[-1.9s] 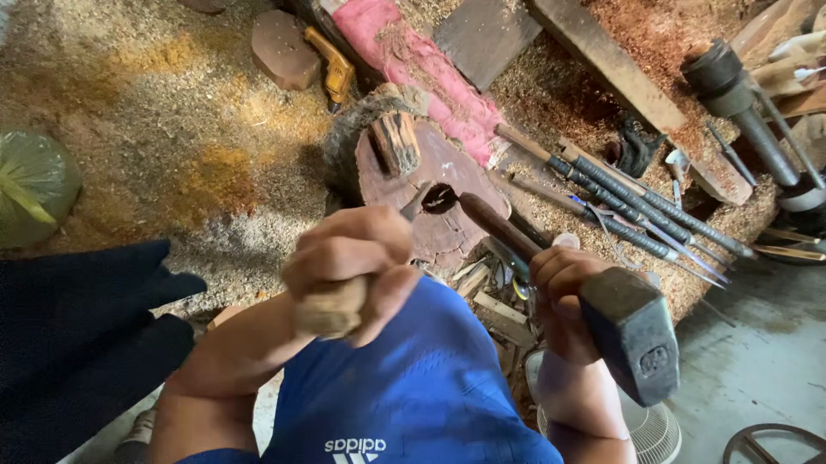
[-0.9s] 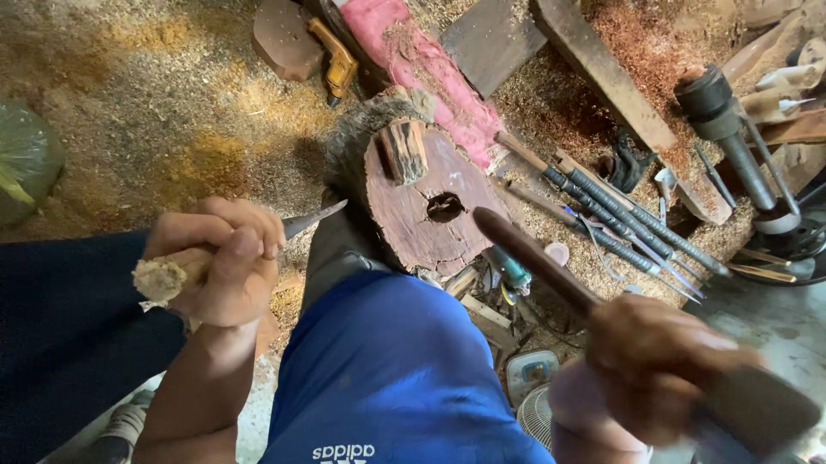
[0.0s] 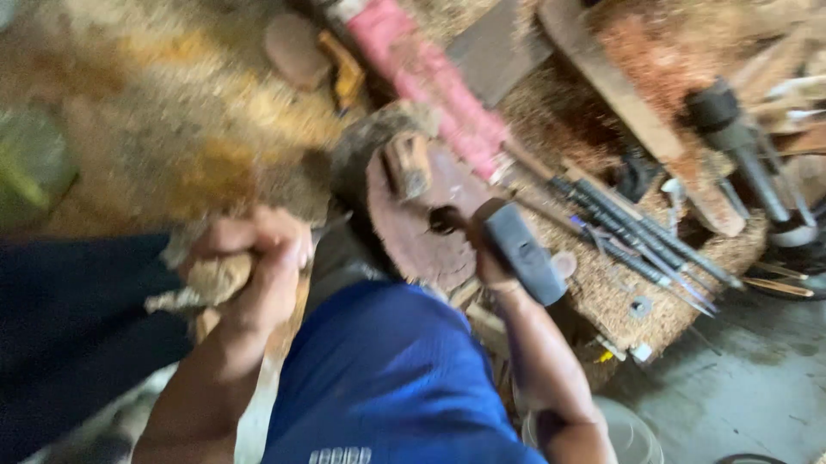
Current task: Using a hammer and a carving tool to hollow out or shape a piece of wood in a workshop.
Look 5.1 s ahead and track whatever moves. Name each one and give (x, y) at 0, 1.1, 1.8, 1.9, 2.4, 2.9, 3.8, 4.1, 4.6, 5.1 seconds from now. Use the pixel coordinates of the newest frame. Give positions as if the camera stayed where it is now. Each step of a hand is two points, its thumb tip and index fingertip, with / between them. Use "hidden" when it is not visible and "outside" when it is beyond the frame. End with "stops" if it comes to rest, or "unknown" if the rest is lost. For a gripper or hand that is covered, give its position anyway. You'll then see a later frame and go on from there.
steel hammer with wooden handle: (511, 245) (566, 294) (493, 250) (516, 256) (499, 251) (509, 268) (584, 333) (503, 259) (498, 257) (527, 287)
long chisel with wooden handle: (239, 268) (251, 242) (244, 246) (236, 245) (245, 245) (259, 229) (230, 238) (243, 245) (243, 234) (242, 237)
left hand: (281, 226)/(263, 237) (287, 219)/(278, 229) (278, 219)/(268, 238) (272, 218)/(261, 241) (283, 212)/(274, 231) (294, 201)/(284, 215) (262, 209)/(256, 224) (274, 210)/(266, 231) (278, 209)/(268, 224) (272, 206)/(264, 224)
right hand: (469, 221)/(461, 213) (502, 269)/(510, 267) (467, 254)/(482, 233) (478, 247)/(482, 235) (471, 271)/(481, 253) (474, 258)/(483, 254) (541, 318)/(536, 331) (459, 253)/(476, 246) (474, 246)/(477, 251) (484, 274)/(492, 279)

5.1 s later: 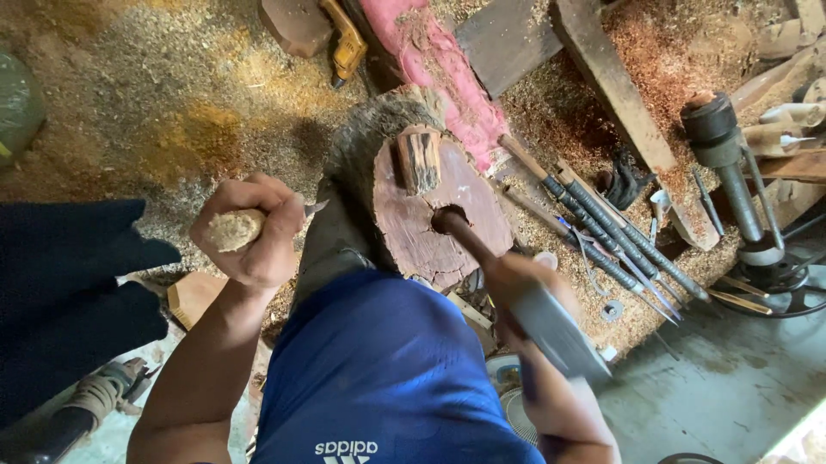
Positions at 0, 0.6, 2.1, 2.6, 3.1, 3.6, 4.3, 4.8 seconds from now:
steel hammer with wooden handle: (536, 307) (535, 302) (634, 438) (537, 331) (561, 359) (607, 355) (588, 322) (631, 366)
long chisel with wooden handle: (252, 226) (241, 281) (267, 319) (233, 316) (256, 305) (390, 287) (370, 225) (374, 221)
left hand: (286, 196)/(276, 214) (297, 272)/(267, 273) (314, 306)/(295, 301) (279, 302)/(257, 308) (312, 286)/(289, 288) (434, 283)/(417, 277) (441, 204)/(426, 200) (442, 201)/(432, 193)
right hand: (493, 288)/(500, 293) (492, 313)/(492, 317) (609, 405)/(572, 399) (497, 294)/(502, 298) (541, 389)/(560, 390) (567, 315)/(577, 311) (567, 309)/(565, 310) (623, 363)/(588, 368)

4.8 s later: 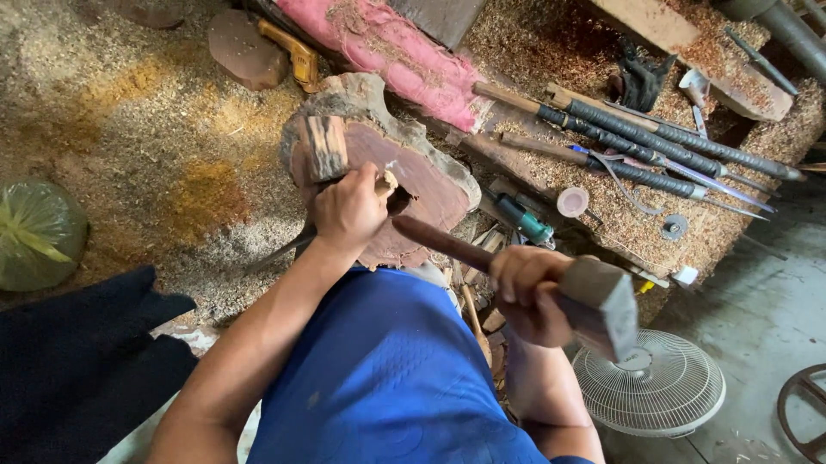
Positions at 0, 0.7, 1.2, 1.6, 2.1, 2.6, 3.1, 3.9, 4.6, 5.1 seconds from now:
steel hammer with wooden handle: (568, 290) (467, 281) (406, 274) (532, 230) (390, 249) (547, 290) (503, 290) (597, 274) (605, 300) (472, 282)
long chisel with wooden handle: (325, 227) (316, 260) (329, 266) (327, 261) (332, 260) (328, 260) (332, 259) (328, 257) (328, 261) (285, 265)
left hand: (383, 183)/(373, 179) (364, 231)/(358, 230) (378, 241)/(369, 235) (371, 240)/(367, 227) (377, 238)/(372, 227) (372, 240)/(366, 229) (375, 238)/(371, 229) (410, 249)/(399, 209) (380, 272)/(377, 212) (320, 274)/(303, 224)
right hand: (549, 290)/(532, 305) (427, 282)/(443, 277) (387, 262)/(392, 250) (449, 230)/(471, 243) (498, 298)/(498, 303) (503, 273)/(499, 287) (461, 247)/(472, 253) (575, 261)/(569, 281) (579, 295)/(566, 310) (416, 269)/(429, 272)

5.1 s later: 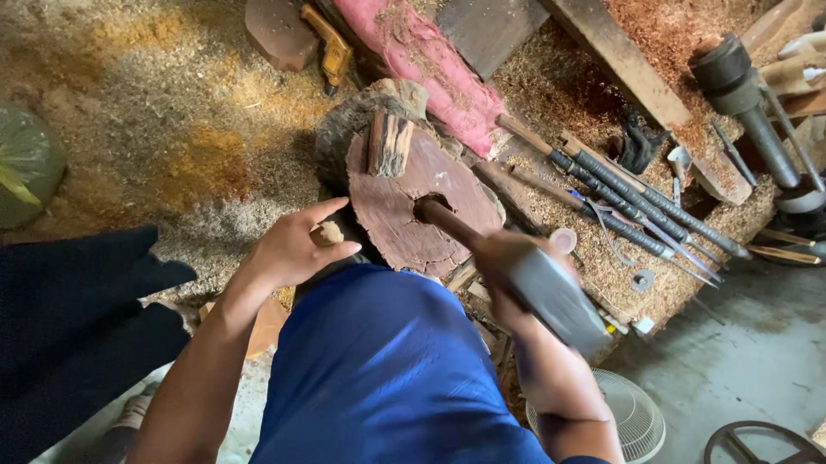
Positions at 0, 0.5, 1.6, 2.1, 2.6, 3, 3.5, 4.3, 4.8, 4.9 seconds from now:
steel hammer with wooden handle: (529, 281) (618, 326) (671, 310) (663, 317) (673, 319) (667, 320) (671, 331) (656, 319) (650, 315) (649, 314)
long chisel with wooden handle: (320, 237) (317, 242) (356, 217) (360, 200) (357, 202) (350, 196) (386, 207) (359, 203) stops
left hand: (357, 253)/(343, 201) (351, 252)/(339, 208) (455, 240)/(439, 199) (419, 211)/(417, 212) (419, 207)/(415, 212) (423, 207)/(412, 215) (429, 201)/(417, 205) (428, 204)/(421, 217) (434, 200)/(429, 196) (434, 200)/(427, 198)
right hand: (476, 260)/(485, 266) (539, 284)/(541, 296) (657, 293)/(636, 313) (652, 299)/(630, 319) (659, 307)/(634, 326) (649, 306)/(629, 322) (658, 315)/(635, 333) (640, 305)/(619, 325) (635, 301)/(613, 320) (636, 303)/(612, 321)

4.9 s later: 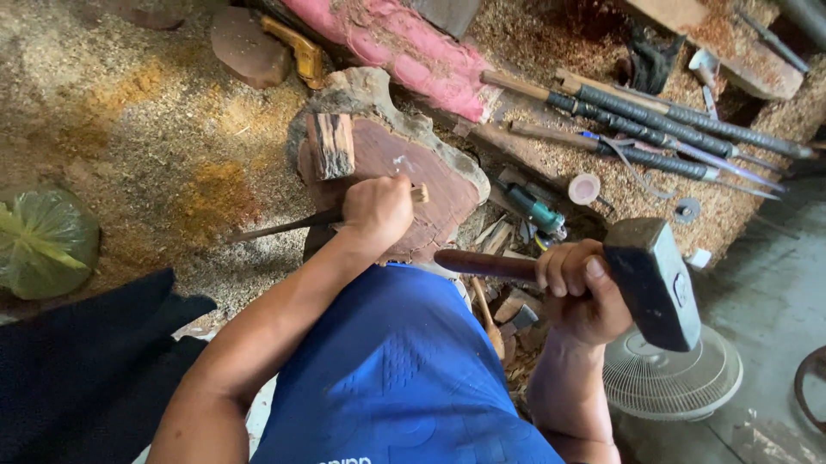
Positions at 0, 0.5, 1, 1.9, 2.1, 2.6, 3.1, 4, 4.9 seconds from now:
steel hammer with wooden handle: (617, 278) (592, 301) (470, 258) (563, 251) (539, 243) (559, 274) (534, 284) (532, 274) (528, 264)
long chisel with wooden handle: (328, 217) (302, 251) (285, 254) (245, 279) (417, 229) (520, 259) (501, 268) (500, 262) (499, 270)
small faceted wooden plug: (330, 144) (330, 144) (330, 144) (330, 144) (330, 144) (339, 138) (390, 170) (415, 172) (414, 174)
left hand: (398, 193)/(393, 192) (335, 240)/(323, 246) (313, 243)/(301, 244) (283, 271)/(308, 294) (439, 215)/(450, 241) (355, 137)/(322, 114) (399, 187)/(386, 142) (416, 194)/(396, 138) (425, 212)/(409, 148)
right hand: (599, 270)/(582, 292) (558, 293)/(554, 306) (458, 267)/(477, 278) (526, 279)/(505, 238) (518, 279)/(500, 241) (540, 289)/(532, 279) (515, 277)/(510, 286) (514, 266)/(510, 276) (509, 260)/(509, 270)

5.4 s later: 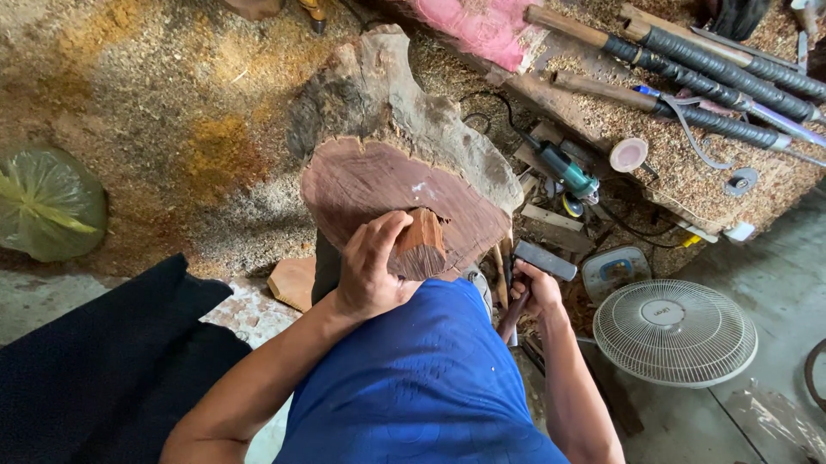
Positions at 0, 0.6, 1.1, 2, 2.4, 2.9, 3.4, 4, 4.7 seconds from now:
steel hammer with wooden handle: (538, 268) (542, 259) (536, 262) (541, 253) (534, 255) (527, 261) (527, 258) (554, 255) (590, 313)
long chisel with wooden handle: (507, 271) (511, 254) (504, 251) (510, 249) (502, 257) (498, 257) (498, 254) (525, 251) (516, 286)
small faceted wooden plug: (417, 245) (414, 264) (434, 252) (424, 256) (422, 258) (394, 265) (421, 242) (338, 196) (346, 260)
left hand: (433, 269)/(400, 214) (433, 282)/(424, 213) (429, 256)/(457, 209) (405, 262)/(453, 210) (438, 269)/(454, 209) (407, 272)/(401, 227) (438, 252)/(439, 204) (375, 183)/(327, 169) (479, 301)/(452, 253)
right hand: (519, 261)/(518, 272) (525, 252)/(523, 263) (516, 256)/(516, 267) (522, 249)/(521, 260) (514, 253)/(513, 264) (509, 256)/(509, 265) (509, 252)/(509, 262) (532, 250)/(531, 256) (567, 325)/(552, 299)

